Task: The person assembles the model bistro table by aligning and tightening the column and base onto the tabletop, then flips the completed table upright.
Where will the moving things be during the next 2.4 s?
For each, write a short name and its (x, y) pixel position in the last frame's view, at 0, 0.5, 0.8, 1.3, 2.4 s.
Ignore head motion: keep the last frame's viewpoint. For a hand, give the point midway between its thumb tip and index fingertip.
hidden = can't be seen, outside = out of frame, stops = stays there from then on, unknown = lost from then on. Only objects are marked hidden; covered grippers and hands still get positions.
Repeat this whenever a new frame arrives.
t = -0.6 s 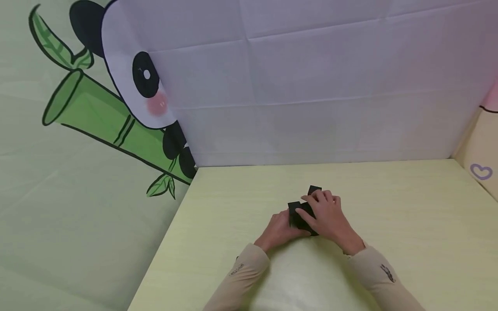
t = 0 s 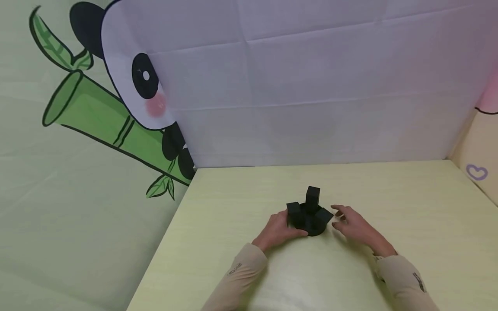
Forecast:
black round model table: (310, 216) (310, 217) (312, 216) (318, 204) hidden
left hand: (296, 222) (297, 223) (297, 221) (298, 207) unknown
right hand: (323, 214) (313, 222) (313, 226) (318, 212) unknown

